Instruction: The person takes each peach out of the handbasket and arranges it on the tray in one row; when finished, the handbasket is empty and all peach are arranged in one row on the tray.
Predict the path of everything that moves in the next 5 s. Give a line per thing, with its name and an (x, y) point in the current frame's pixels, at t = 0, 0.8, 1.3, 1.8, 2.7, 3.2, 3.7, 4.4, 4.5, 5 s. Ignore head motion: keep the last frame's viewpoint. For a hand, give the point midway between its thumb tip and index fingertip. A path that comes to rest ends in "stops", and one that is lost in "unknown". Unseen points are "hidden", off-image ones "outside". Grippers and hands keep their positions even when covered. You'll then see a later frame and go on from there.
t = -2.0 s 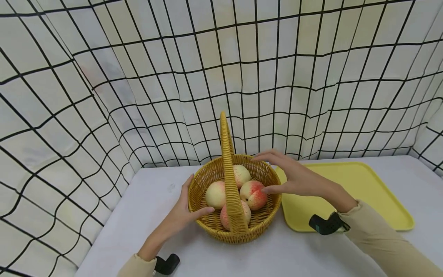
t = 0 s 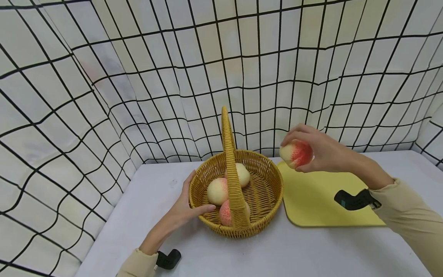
red and cream peach: (296, 153) (293, 179) stops
pink speckled peach: (235, 213) (235, 213) (235, 213) (235, 213) (235, 213) (233, 213) (235, 208) (290, 153) (299, 150) (322, 165)
right hand: (279, 160) (278, 184) (278, 180) (277, 182) (244, 177) (221, 212) (220, 210) (276, 152) (286, 149) (308, 163)

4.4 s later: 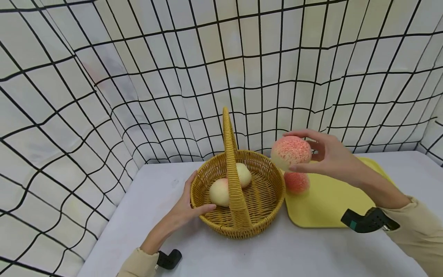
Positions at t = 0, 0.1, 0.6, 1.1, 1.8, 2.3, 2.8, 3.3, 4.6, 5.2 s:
pink speckled peach: (291, 154) (301, 151) (324, 166) (325, 178) stops
red blushed peach: (239, 175) (239, 175) (239, 175) (239, 175) (239, 175) (239, 175) (239, 175) (238, 177) (245, 187) (247, 195)
right hand: (277, 153) (287, 150) (309, 164) (310, 175) (306, 176) (301, 166) (241, 168) (223, 187) (229, 187) (234, 196)

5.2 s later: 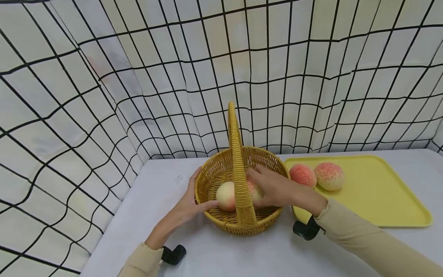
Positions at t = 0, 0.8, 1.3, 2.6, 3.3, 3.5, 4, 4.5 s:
red blushed peach: (252, 192) (274, 172) (349, 156) (359, 182) stops
right hand: (239, 193) (258, 173) (330, 153) (341, 181) (342, 177) (333, 168) (244, 190) (217, 199)

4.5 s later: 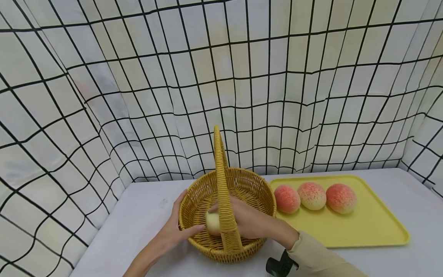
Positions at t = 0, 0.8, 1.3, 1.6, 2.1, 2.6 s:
pale cream peach: (218, 222) (234, 203) (327, 174) (372, 177) (373, 195) (370, 199)
right hand: (203, 221) (218, 207) (310, 178) (352, 180) (357, 198) (347, 199)

